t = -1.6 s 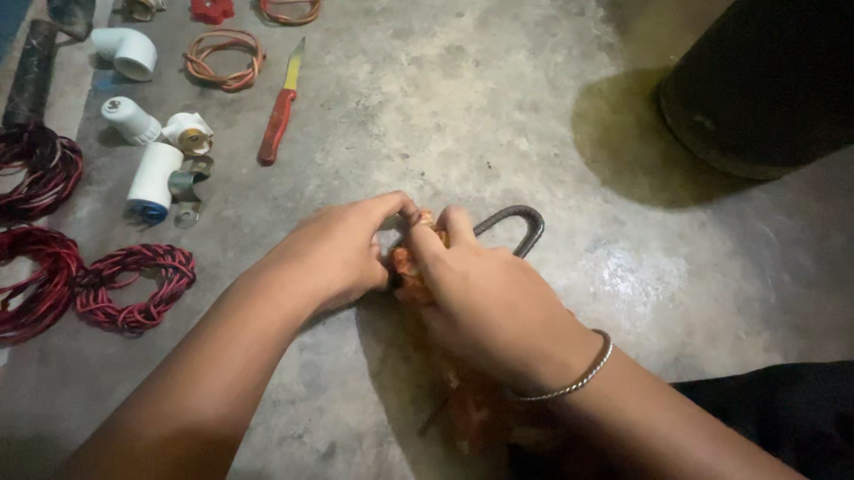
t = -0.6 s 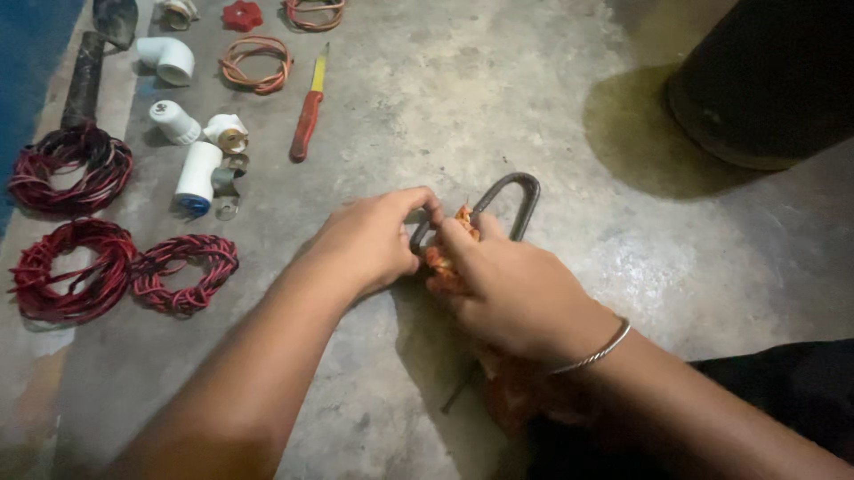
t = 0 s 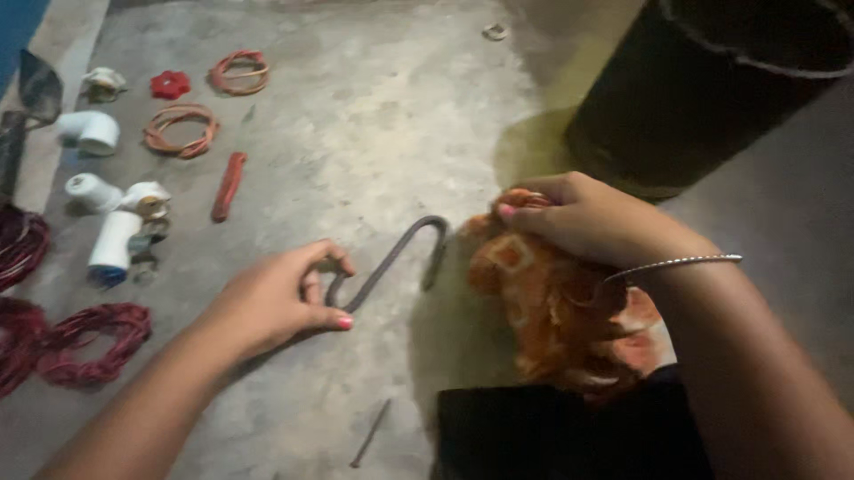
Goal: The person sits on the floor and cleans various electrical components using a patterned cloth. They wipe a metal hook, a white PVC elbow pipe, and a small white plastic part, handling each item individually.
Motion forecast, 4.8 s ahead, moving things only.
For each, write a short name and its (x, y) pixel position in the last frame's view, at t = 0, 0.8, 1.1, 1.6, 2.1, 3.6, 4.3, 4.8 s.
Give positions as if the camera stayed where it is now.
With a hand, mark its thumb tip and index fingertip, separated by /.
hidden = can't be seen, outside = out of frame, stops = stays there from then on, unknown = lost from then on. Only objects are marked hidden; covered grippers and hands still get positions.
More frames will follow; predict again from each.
S-shaped metal hook: (384, 264) (384, 256) (384, 256) (384, 256) (384, 256) (404, 236) (362, 281) (400, 251)
orange patterned cloth: (560, 300) (800, 247) (580, 286) (497, 303) (454, 264) (510, 321) (489, 321) (496, 320)
left hand: (352, 325)/(343, 274) (330, 319)/(290, 240) (328, 318)/(293, 240) (396, 239)/(417, 187) (259, 166)/(269, 145) (329, 307)/(335, 264) (333, 314)/(339, 264) (334, 304)/(337, 259)
right hand: (498, 213)/(500, 211) outside (658, 153)/(620, 195) (414, 213)/(395, 195) (481, 323)/(470, 305) (387, 296)/(334, 247) (449, 264)/(420, 223) (354, 323)/(362, 267)

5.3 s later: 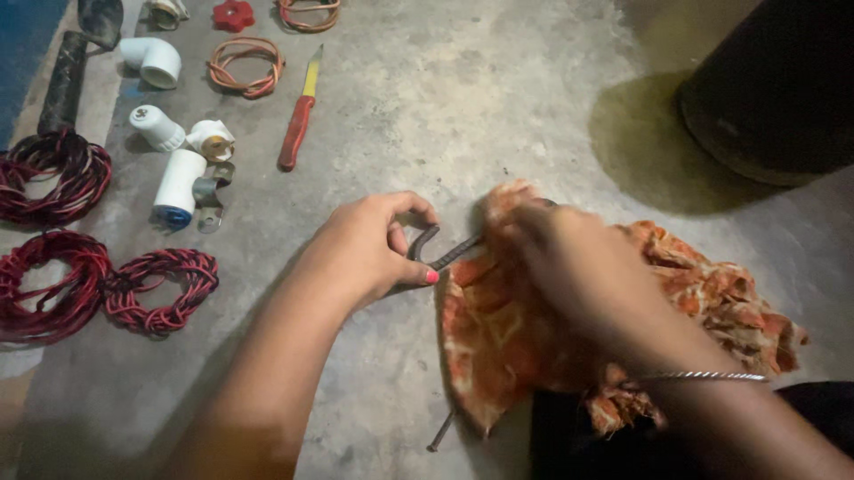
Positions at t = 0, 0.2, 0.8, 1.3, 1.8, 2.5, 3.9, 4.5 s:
S-shaped metal hook: (463, 248) (468, 242) (494, 224) (479, 234) (504, 195) (485, 214) (505, 210) (480, 231)
orange patterned cloth: (600, 313) (586, 308) (628, 322) (592, 323) (595, 325) (602, 321) (606, 320) (587, 301)
left hand: (429, 284)/(428, 231) (433, 285)/(429, 229) (416, 274)/(426, 227) (432, 285)/(428, 228) (413, 267)/(423, 218) (406, 261)/(422, 221) (419, 269)/(430, 219) (428, 277)/(429, 224)
right hand: (513, 233)/(516, 230) (549, 224)/(562, 224) (442, 296)/(444, 270) (551, 249)/(589, 222) (469, 274)/(459, 232) (437, 300)/(423, 257) (473, 284)/(431, 242) (575, 219)/(569, 182)

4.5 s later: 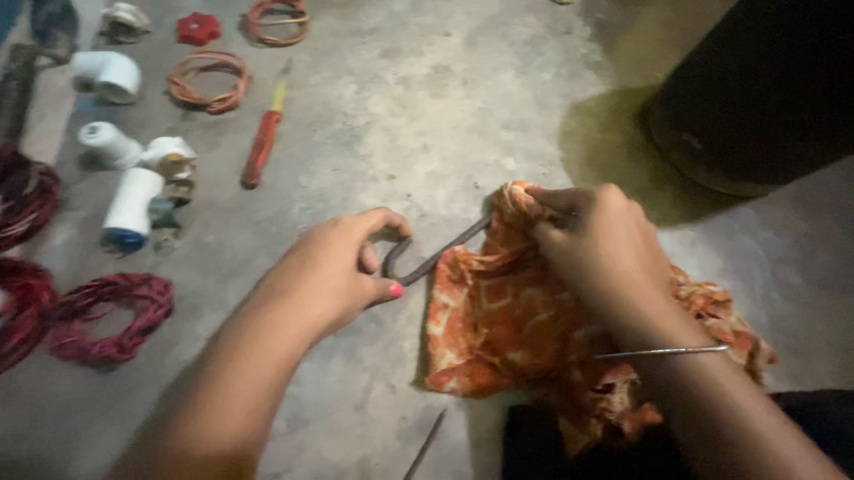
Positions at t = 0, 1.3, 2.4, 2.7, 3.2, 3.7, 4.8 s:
S-shaped metal hook: (454, 245) (397, 253) (395, 254) (399, 260) (481, 229) (478, 234) (396, 259)
orange patterned cloth: (560, 313) (550, 321) (542, 326) (529, 326) (559, 326) (546, 332) (563, 324)
left hand: (402, 293)/(402, 239) (399, 294)/(403, 237) (391, 291)/(402, 236) (394, 295)/(401, 237) (377, 277)/(398, 231) (388, 269)/(402, 237) (394, 293)/(400, 240)
right hand: (546, 232)/(539, 196) (489, 248)/(502, 222) (485, 255)/(504, 237) (500, 219)/(497, 210) (437, 296)/(421, 262) (410, 307)/(396, 268) (512, 253)/(531, 235)

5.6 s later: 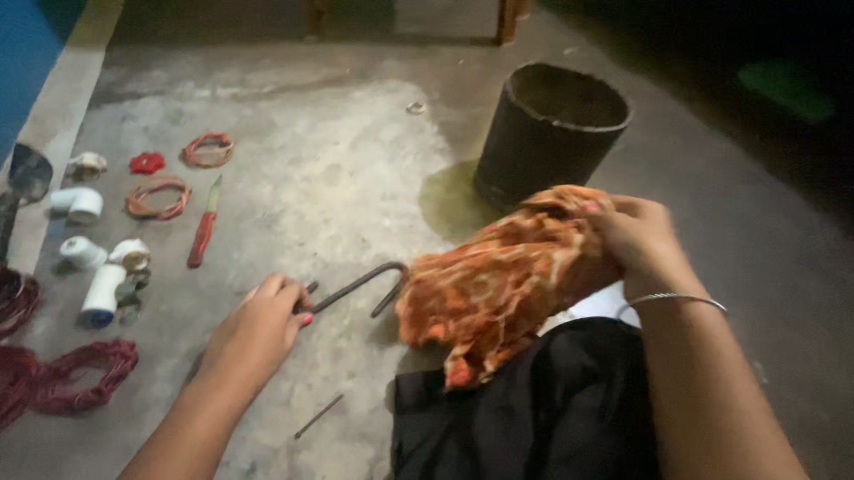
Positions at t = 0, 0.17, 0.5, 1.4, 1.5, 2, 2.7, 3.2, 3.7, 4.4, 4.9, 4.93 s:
S-shaped metal hook: (350, 289) (355, 288) (345, 293) (333, 283) (333, 282) (345, 245) (318, 304) (323, 301) (330, 291) (335, 289) (376, 253) (370, 250)
orange patterned cloth: (500, 280) (594, 240) (651, 252) (570, 278) (591, 282) (411, 302) (398, 311) (422, 299) (419, 294) (430, 292) (397, 308) (399, 309)
left hand: (310, 318)/(305, 305) (312, 320)/(305, 306) (302, 322)/(299, 306) (281, 290)/(274, 290) (281, 289)/(275, 289) (306, 294)/(298, 295) (326, 323)/(316, 294) (330, 325)/(322, 297) (328, 321)/(317, 293) (331, 321)/(318, 293) (317, 314)/(315, 291) (321, 315)/(316, 291)
right hand: (589, 200)/(585, 207) (739, 181)/(689, 178) (782, 162)/(747, 187) (631, 289)/(631, 278) (631, 257)/(635, 254) (428, 228)/(417, 229) (342, 318)/(325, 265) (376, 316)/(345, 277) (397, 292)/(376, 249) (402, 269)/(383, 248) (350, 303)/(333, 278) (360, 296)/(348, 272)

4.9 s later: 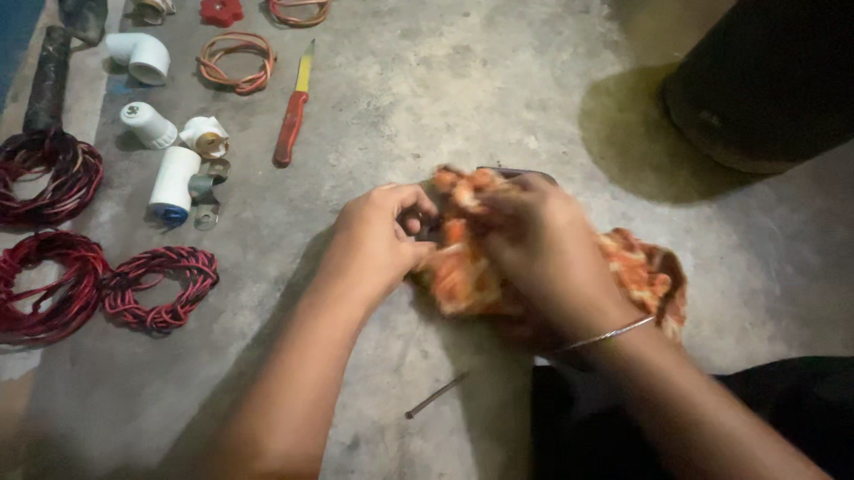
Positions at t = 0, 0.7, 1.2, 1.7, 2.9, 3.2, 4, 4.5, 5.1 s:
S-shaped metal hook: (514, 176) (511, 201) (520, 199) (509, 188) (513, 189) (484, 217) (510, 203) (509, 206) (478, 223)
orange patterned cloth: (547, 267) (559, 278) (578, 282) (600, 287) (600, 283) (606, 277) (572, 287) (586, 285) (594, 279)
left hand: (435, 252)/(431, 220) (421, 238)/(429, 206) (427, 250)/(431, 217) (436, 259)/(430, 222) (438, 260)/(430, 222) (443, 265)/(430, 221) (430, 250)/(430, 222) (419, 250)/(429, 218) (446, 270)/(432, 224)
right hand: (495, 239)/(481, 202) (451, 275)/(418, 228) (468, 269)/(452, 228) (491, 249)/(472, 203) (482, 264)/(456, 233) (541, 225)/(533, 183) (466, 278)/(431, 236) (453, 266)/(426, 240) (547, 242)/(533, 199)

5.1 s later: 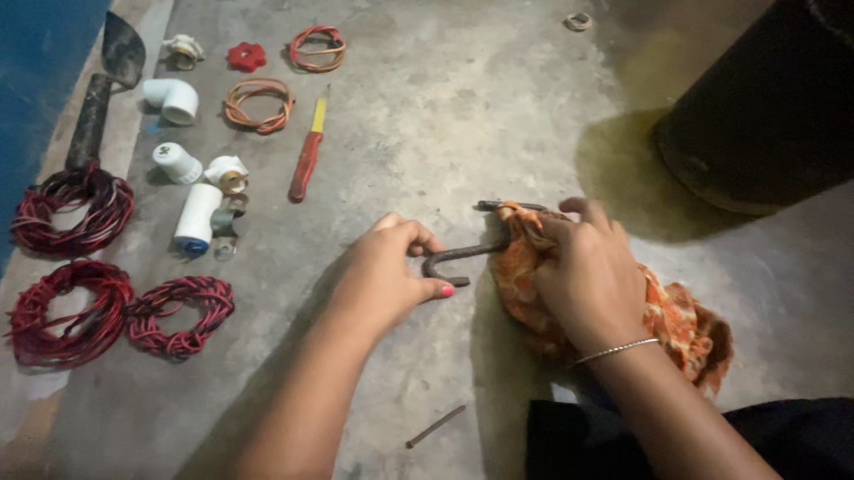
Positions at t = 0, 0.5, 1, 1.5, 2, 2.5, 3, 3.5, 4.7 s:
S-shaped metal hook: (480, 249) (516, 226) (473, 242) (468, 251) (446, 253) (527, 240) (537, 235) (492, 243) (497, 245)
orange patterned cloth: (594, 307) (581, 315) (607, 312) (598, 295) (555, 279) (567, 308) (585, 310) (651, 333) (574, 312)
left hand: (448, 295)/(435, 250) (440, 275)/(434, 241) (446, 294)/(433, 255) (452, 296)/(438, 252) (438, 289)/(436, 246) (430, 265)/(432, 234) (431, 272)/(437, 236) (440, 276)/(429, 236) (455, 299)/(448, 219)
right hand: (547, 269)/(534, 226) (475, 292)/(458, 260) (508, 271)/(500, 241) (546, 245)/(543, 216) (530, 234)/(534, 201) (463, 311)/(433, 260) (467, 295)/(456, 263) (630, 269)/(630, 260) (579, 209)/(590, 240)

